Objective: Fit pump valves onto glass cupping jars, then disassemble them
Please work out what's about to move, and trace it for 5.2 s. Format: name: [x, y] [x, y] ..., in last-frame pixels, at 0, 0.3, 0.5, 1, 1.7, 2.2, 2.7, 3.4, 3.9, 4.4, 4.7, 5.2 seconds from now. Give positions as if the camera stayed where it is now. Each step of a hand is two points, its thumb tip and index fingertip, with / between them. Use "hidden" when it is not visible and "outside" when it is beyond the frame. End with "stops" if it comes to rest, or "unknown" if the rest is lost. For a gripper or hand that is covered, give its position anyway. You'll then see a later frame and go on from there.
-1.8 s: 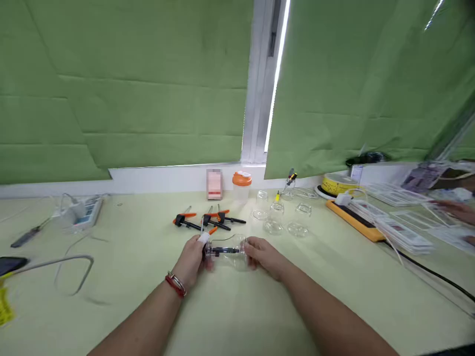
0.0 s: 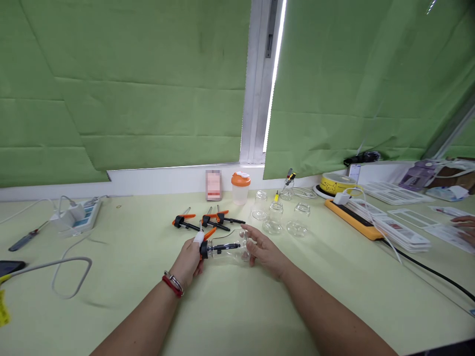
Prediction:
right hand: [246, 241]/[242, 226] [245, 258]/[241, 228] [246, 246]/[241, 231] [246, 247]/[240, 231] [248, 238]/[240, 235] [247, 248]/[242, 230] [248, 239]/[243, 235] [247, 248]/[241, 230] [248, 239]/[241, 237] [249, 236]/[241, 242] [248, 243]/[242, 228] [246, 244]/[241, 234]

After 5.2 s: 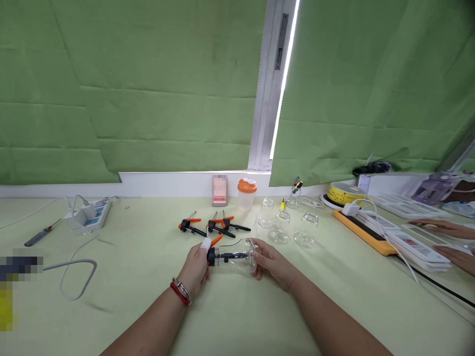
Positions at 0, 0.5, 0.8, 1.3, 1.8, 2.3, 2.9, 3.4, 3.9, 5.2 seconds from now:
right hand: [253, 252]/[247, 241] [253, 248]/[246, 245] [254, 247]/[246, 246] [256, 244]/[249, 245] [252, 261]/[247, 243] [252, 252]/[247, 253] [254, 246]/[249, 260] [252, 261]/[247, 236] stops

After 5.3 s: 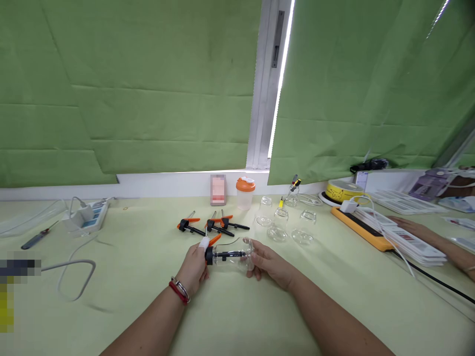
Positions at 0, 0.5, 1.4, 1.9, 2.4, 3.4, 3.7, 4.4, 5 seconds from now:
black and orange pump valve: [212, 254] [213, 255] [212, 255] [213, 255] [212, 255] [211, 254] [212, 254] [213, 254] [215, 236]
left hand: [208, 238]/[210, 251] [212, 239]/[210, 254] [209, 239]/[212, 251] [210, 239]/[210, 254] [210, 240]/[208, 254] [211, 239]/[207, 253] [210, 240]/[207, 253] [211, 239]/[209, 252] [225, 249]/[219, 235]
right hand: [250, 253]/[244, 241] [252, 244]/[245, 242] [251, 253]/[245, 241] [255, 241]/[247, 253] [253, 248]/[246, 242] [250, 251]/[245, 242] [250, 248]/[245, 245] [252, 246]/[246, 249] [251, 244]/[240, 248]

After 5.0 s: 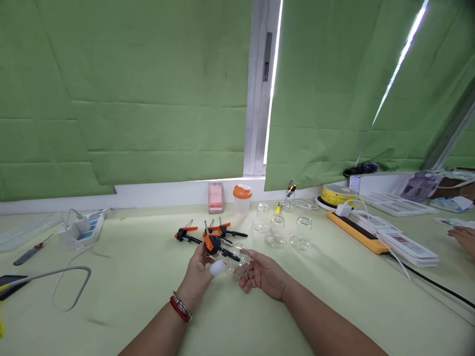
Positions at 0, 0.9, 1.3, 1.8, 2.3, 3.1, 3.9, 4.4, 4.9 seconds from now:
clear glass jar: [233, 261] [171, 259] [144, 260] [147, 256] stops
black and orange pump valve: [213, 244] [169, 238] [140, 237] stops
black and orange pump valve: [186, 234] [186, 234] [186, 234] [186, 234] [185, 233] [192, 258] [199, 264] [204, 267] [200, 251]
clear glass jar: [276, 232] [276, 232] [276, 232] [276, 232] [276, 232] [276, 232] [275, 231] [267, 239] [259, 240]
left hand: [223, 258]/[217, 243] [177, 245]/[162, 239] [158, 245]/[137, 244] [184, 240]/[165, 223] [199, 253]/[202, 241] [216, 270]/[227, 269] [201, 256]/[197, 246] [203, 281]/[209, 263] [205, 260]/[204, 244]
right hand: [249, 252]/[239, 256] [236, 282]/[230, 266] [237, 287]/[229, 268] [237, 286]/[229, 268] [237, 286]/[229, 269] [237, 282]/[229, 268] [269, 240]/[283, 223] [264, 252]/[271, 232] [261, 257]/[263, 233]

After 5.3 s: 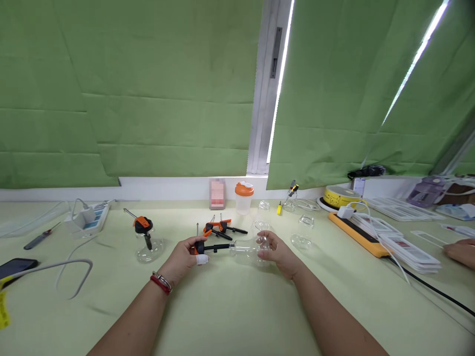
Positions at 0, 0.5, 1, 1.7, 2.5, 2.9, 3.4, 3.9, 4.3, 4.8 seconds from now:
black and orange pump valve: [204, 247] [216, 257] [216, 257] [215, 258] [216, 260] [217, 260] [217, 263] [215, 259] stops
clear glass jar: [252, 250] [244, 258] [244, 259] [243, 260] [243, 260] [244, 259] [244, 262] [242, 258] stops
left hand: [209, 258]/[209, 240] [223, 270]/[223, 249] [225, 271]/[225, 251] [227, 271]/[225, 252] [230, 274]/[226, 255] [231, 277]/[226, 257] [231, 279]/[226, 259] [228, 275]/[222, 260] stops
right hand: [259, 252]/[259, 236] [252, 263]/[250, 242] [250, 264]/[249, 244] [249, 265]/[248, 245] [250, 265]/[248, 245] [250, 263]/[248, 245] [248, 251]/[245, 250] [252, 254]/[247, 242] [252, 251]/[246, 244] [252, 252]/[247, 248]

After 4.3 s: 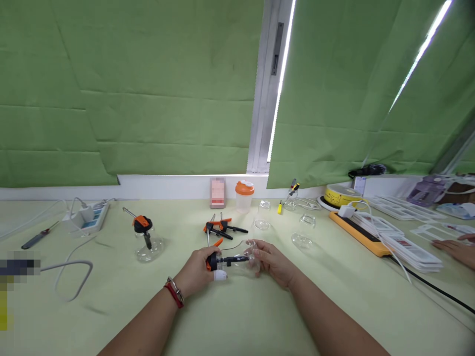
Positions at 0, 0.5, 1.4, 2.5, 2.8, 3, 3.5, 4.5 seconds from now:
right hand: [253, 250]/[247, 243] [254, 251]/[248, 247] [255, 248]/[247, 242] [254, 254]/[248, 238] [253, 251]/[246, 249] [254, 245]/[248, 258] [254, 257]/[246, 240] [254, 261]/[247, 239]

